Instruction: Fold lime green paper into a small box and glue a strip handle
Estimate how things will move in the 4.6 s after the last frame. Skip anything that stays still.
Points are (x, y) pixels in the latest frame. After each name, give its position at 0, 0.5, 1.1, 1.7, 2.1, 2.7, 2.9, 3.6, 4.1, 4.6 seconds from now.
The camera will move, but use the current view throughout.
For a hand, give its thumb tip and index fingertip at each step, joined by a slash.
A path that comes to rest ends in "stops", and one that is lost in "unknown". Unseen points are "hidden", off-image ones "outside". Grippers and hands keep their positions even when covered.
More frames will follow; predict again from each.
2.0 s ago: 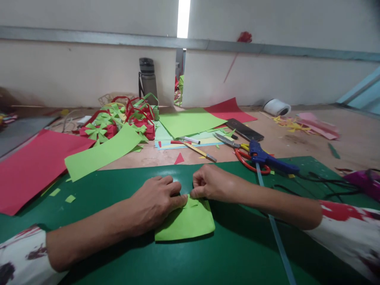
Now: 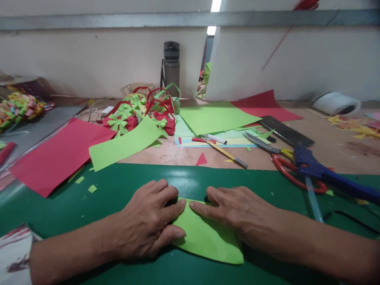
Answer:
left hand: (186, 233)/(186, 211) outside/(199, 212) (178, 274)/(184, 205) (193, 284)/(188, 215) (189, 274)/(187, 214) (189, 277)/(185, 215) (189, 263)/(184, 218) outside/(174, 230) outside/(188, 220) (187, 262)/(190, 218)
right hand: (219, 214)/(191, 209) (221, 222)/(209, 216) (222, 223)/(211, 217) (221, 219)/(200, 212) (223, 217)/(185, 205) (201, 200)/(196, 196) (204, 203)/(209, 209) (183, 201)/(192, 202) (213, 207)/(221, 207) (233, 217)/(238, 211)

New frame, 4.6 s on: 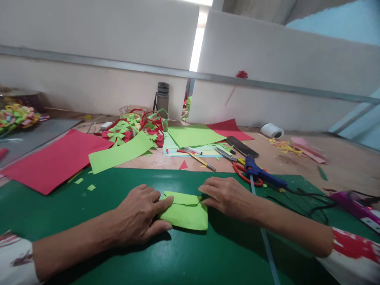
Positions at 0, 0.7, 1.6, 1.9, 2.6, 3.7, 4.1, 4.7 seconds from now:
folded lime green paper box: (185, 211) (189, 191) (191, 188) (183, 180) (188, 177) (189, 174) (185, 177) (184, 182)
left hand: (172, 227)/(174, 203) (177, 185)/(169, 181) (181, 200)/(178, 195) (174, 184)/(173, 182) (183, 196)/(181, 182) (170, 178)/(172, 174) (169, 180)/(165, 172) (170, 181)/(171, 181)
right hand: (203, 199)/(207, 195) (209, 180)/(205, 186) (208, 176)/(206, 169) (214, 172)/(214, 172) (208, 186)/(210, 191) (210, 187)/(207, 194) (208, 187)/(207, 196) (206, 193)/(202, 201)

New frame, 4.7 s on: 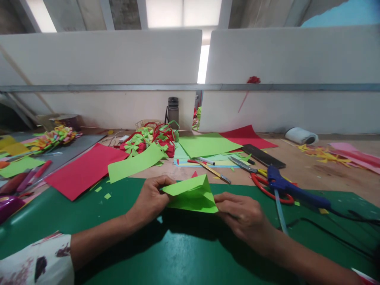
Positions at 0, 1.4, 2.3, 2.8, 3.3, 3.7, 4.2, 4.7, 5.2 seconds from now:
folded lime green paper box: (192, 195) (215, 195) (210, 197) (212, 199) (210, 198) (208, 197) (211, 201) (210, 198) (208, 198)
left hand: (178, 194)/(179, 193) (210, 194)/(216, 180) (203, 188)/(206, 206) (205, 191)/(202, 210) (199, 196)/(190, 212) (196, 193)/(189, 208) (197, 201)/(192, 212) (197, 198)/(193, 211) (197, 199)/(198, 208)
right hand: (217, 209)/(212, 218) (216, 204)/(221, 216) (214, 217)/(209, 231) (207, 224)/(212, 232) (214, 215)/(213, 232) (217, 216)/(207, 227) (218, 215)/(202, 223) (210, 216)/(217, 229) (209, 216)/(214, 224)

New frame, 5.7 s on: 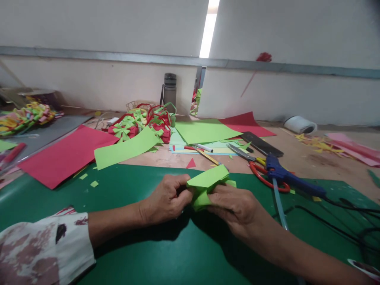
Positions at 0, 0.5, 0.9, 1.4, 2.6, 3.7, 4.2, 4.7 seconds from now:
folded lime green paper box: (207, 186) (207, 188) (206, 188) (208, 189) (206, 187) (204, 184) (207, 183) (203, 174)
left hand: (191, 189)/(190, 199) (184, 197)/(183, 206) (182, 198)/(182, 206) (182, 202)/(183, 205) (194, 198)/(196, 198) (194, 203)/(195, 202) (188, 198)/(192, 203) (186, 187)/(184, 191)
right hand: (207, 204)/(206, 216) (204, 212)/(215, 223) (203, 209)/(222, 220) (205, 213)/(211, 227) (207, 189)/(211, 197) (202, 197)/(216, 203) (205, 203)/(214, 215) (208, 194)/(200, 190)

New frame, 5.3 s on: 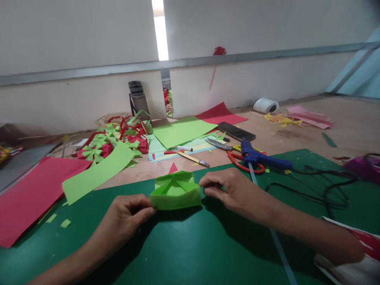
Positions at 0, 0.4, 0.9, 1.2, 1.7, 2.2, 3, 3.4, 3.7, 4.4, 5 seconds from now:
folded lime green paper box: (176, 192) (176, 198) (173, 185) (178, 188) (182, 183) (187, 189) (188, 187) (187, 187) (185, 188) (186, 190) (188, 193)
left hand: (158, 208)/(155, 218) (158, 212)/(152, 225) (159, 205)/(155, 216) (160, 207)/(160, 214) (180, 213)/(176, 193) unknown
right hand: (207, 190)/(204, 195) (208, 205)/(194, 180) (203, 199)/(189, 169) (201, 197)/(189, 173) (199, 199)/(199, 202) (209, 194)/(210, 199) (206, 193)/(207, 201) (209, 199)/(213, 203) (205, 200)/(213, 206) (209, 216)/(210, 214) (211, 206)/(214, 210)

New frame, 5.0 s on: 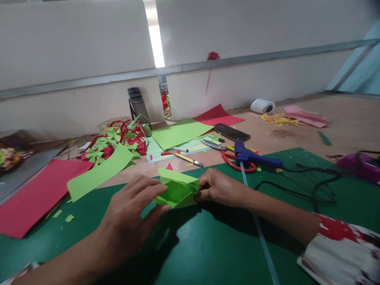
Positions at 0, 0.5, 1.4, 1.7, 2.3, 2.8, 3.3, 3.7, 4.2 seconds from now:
folded lime green paper box: (177, 189) (174, 189) (168, 192) (166, 194) (167, 199) (178, 198) (183, 202) (183, 204) (169, 198)
left hand: (166, 202)/(169, 190) (160, 201)/(161, 194) (155, 205)/(160, 204) (157, 200)/(160, 188) (169, 211)/(163, 192) (179, 205)/(171, 221) (180, 214)/(175, 216) (180, 215)/(176, 219) (154, 199)/(152, 175)
right hand: (199, 201)/(202, 205) (195, 198)/(199, 201) (186, 198)/(175, 186) (182, 197)/(173, 178) (185, 202)/(172, 184) (190, 200)/(176, 186) (191, 201)/(175, 190) (193, 209)/(183, 203) (198, 214)/(178, 195)

